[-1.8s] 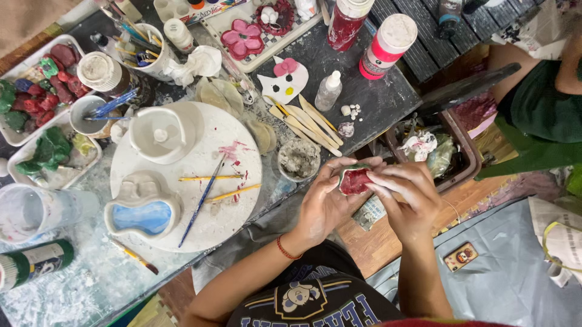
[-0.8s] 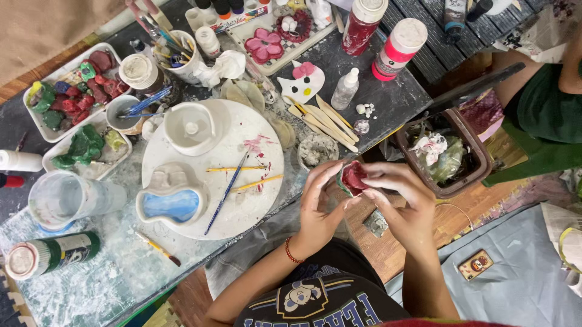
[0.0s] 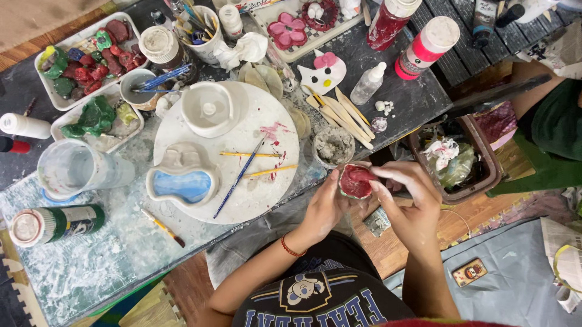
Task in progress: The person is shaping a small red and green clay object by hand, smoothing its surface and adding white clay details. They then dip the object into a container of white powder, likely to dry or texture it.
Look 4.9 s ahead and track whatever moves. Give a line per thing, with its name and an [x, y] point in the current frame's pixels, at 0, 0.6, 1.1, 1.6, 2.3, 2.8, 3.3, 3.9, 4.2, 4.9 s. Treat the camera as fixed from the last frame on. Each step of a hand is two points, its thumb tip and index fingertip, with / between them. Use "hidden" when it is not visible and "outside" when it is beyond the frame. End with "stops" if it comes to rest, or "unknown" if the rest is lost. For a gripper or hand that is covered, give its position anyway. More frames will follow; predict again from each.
small red and green clay bowl: [356, 182] [352, 185] [356, 185] [346, 183] [335, 182] [331, 183] [335, 184] [336, 180] [336, 176] [341, 177]
left hand: [333, 172]/[366, 168] [333, 176]/[360, 182] [344, 187]/[360, 174] [334, 179]/[351, 172] [315, 179]/[340, 168] [314, 182]/[338, 165] [322, 188]/[337, 165] [327, 183]/[336, 165] [329, 178]/[337, 161] [334, 178]/[340, 162]
right hand: [373, 183]/[379, 170] [370, 191]/[376, 183] [372, 187]/[375, 175] [361, 187]/[362, 176] [352, 184]/[355, 173] [345, 186]/[348, 173] [350, 189]/[350, 176] [350, 187]/[351, 174] [352, 180]/[352, 169] [354, 180]/[358, 171]

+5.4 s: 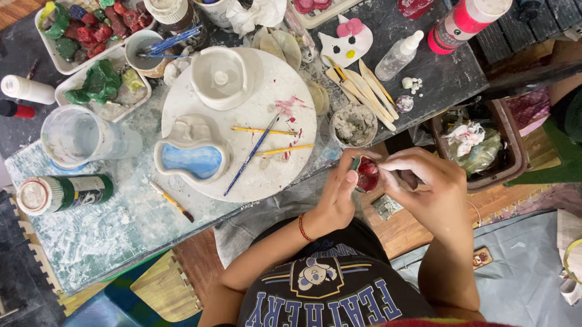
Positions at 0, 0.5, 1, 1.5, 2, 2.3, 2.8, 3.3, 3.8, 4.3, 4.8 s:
small red and green clay bowl: [366, 174] [366, 182] [366, 177] [401, 171] [452, 160] [460, 162] [413, 180] [393, 205] [378, 209] [377, 205] [376, 203]
left hand: [348, 170]/[373, 156] [346, 175]/[372, 164] [346, 176]/[367, 163] [386, 167]/[409, 160] [446, 156]/[451, 150] [447, 158]/[460, 154] [395, 189]/[409, 167] [379, 231]/[385, 194] [372, 238]/[371, 198] [369, 230]/[371, 194] [368, 226]/[370, 190]
right hand: [381, 174]/[386, 161] [388, 180]/[392, 174] [390, 184]/[394, 178] [431, 179]/[436, 177] [524, 177]/[529, 171] [512, 177]/[519, 177] [420, 187]/[435, 178] [407, 212]/[413, 208] [387, 219]/[395, 212] [386, 215]/[394, 207] [384, 215]/[393, 207]

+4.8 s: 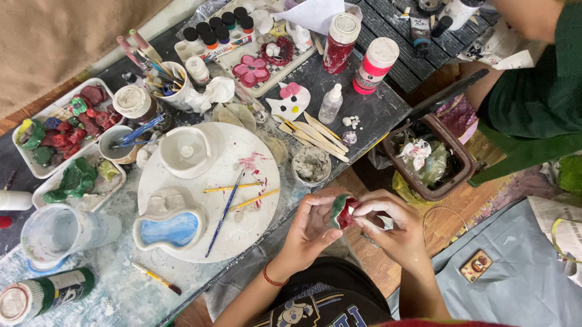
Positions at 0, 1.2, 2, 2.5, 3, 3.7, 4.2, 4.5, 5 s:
small red and green clay bowl: [344, 212] [345, 215] [347, 208] [397, 183] [404, 169] [405, 177] [395, 187] [391, 189] [389, 183]
left hand: [342, 234]/[334, 201] [345, 238]/[345, 198] [351, 229]/[342, 188] [395, 194]/[396, 171] [408, 174]/[405, 162] [403, 197]/[409, 159] [383, 195]/[405, 177] [381, 197]/[400, 179] [389, 205]/[387, 167]
right hand: [355, 221]/[359, 211] [361, 224]/[362, 217] [370, 218]/[375, 212] [436, 185]/[439, 186] [448, 170]/[455, 166] [416, 202]/[427, 191] [401, 204]/[406, 193] [402, 204]/[411, 191] [399, 198]/[413, 189]

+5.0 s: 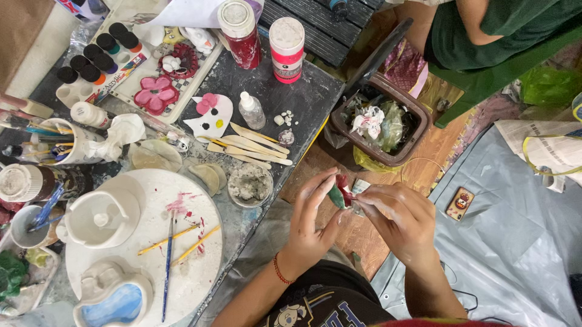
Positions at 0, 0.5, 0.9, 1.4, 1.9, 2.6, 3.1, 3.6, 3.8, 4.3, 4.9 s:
small red and green clay bowl: [341, 192] [343, 201] [342, 203] [341, 198] [340, 202] [340, 197] [340, 197] [339, 197] [339, 196] [341, 196] [337, 198]
left hand: [348, 211]/[333, 177] [343, 220]/[339, 190] [336, 216]/[342, 195] [343, 213]/[339, 190] [341, 212]/[339, 193] [349, 218]/[331, 182] [351, 219]/[333, 180] [343, 218]/[338, 188] [340, 217]/[338, 188] [346, 220]/[334, 182] [339, 217]/[335, 192]
right hand: [356, 204]/[364, 195] [358, 218]/[364, 203] [360, 217]/[364, 207] [360, 211]/[365, 199] [361, 211]/[366, 203] [356, 205]/[366, 199] [359, 209]/[369, 200] [359, 214]/[363, 205] [359, 213]/[362, 204] stops

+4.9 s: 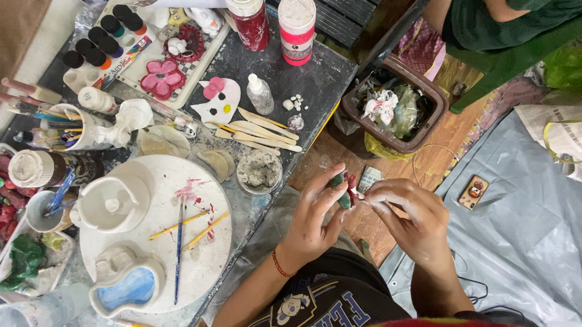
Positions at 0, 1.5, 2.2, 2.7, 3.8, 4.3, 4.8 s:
left hand: [347, 209]/[343, 184] [325, 189]/[342, 166] [339, 199]/[340, 171] [331, 196]/[335, 169] [327, 193]/[343, 172] [325, 190]/[342, 168] [331, 195]/[336, 168]
right hand: [366, 202]/[372, 192] [372, 194]/[383, 187] [357, 193]/[363, 184] [356, 200]/[360, 188] [363, 205]/[357, 189] [365, 206]/[355, 190] [352, 201]/[353, 184]

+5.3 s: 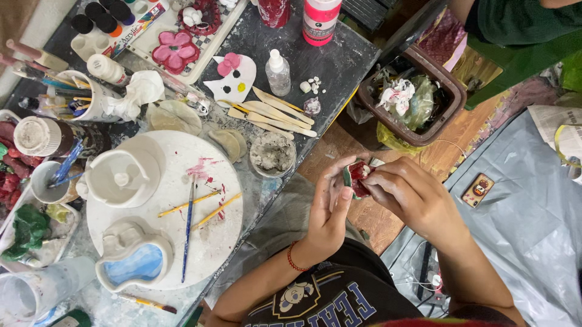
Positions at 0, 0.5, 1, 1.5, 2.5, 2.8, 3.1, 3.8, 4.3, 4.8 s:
small red and green clay bowl: [356, 179] [358, 180] [360, 179] [358, 179] [391, 142] [388, 145] [384, 146] [375, 147] [376, 153] [376, 156]
left hand: [351, 189]/[353, 159] [349, 188]/[355, 160] [343, 185]/[351, 158] [343, 183]/[352, 156] [376, 146]/[381, 129] [374, 154]/[375, 132] [372, 155]/[374, 134] [366, 158]/[364, 135] [366, 161]/[367, 139] [365, 165]/[367, 143]
right hand: [366, 189]/[374, 176] [377, 195]/[375, 177] [380, 188]/[387, 172] [389, 183]/[399, 176] [404, 139]/[410, 126] [399, 146]/[406, 131] [398, 148]/[403, 137] [391, 146]/[395, 138] [396, 149]/[396, 140] [391, 162]/[397, 147]

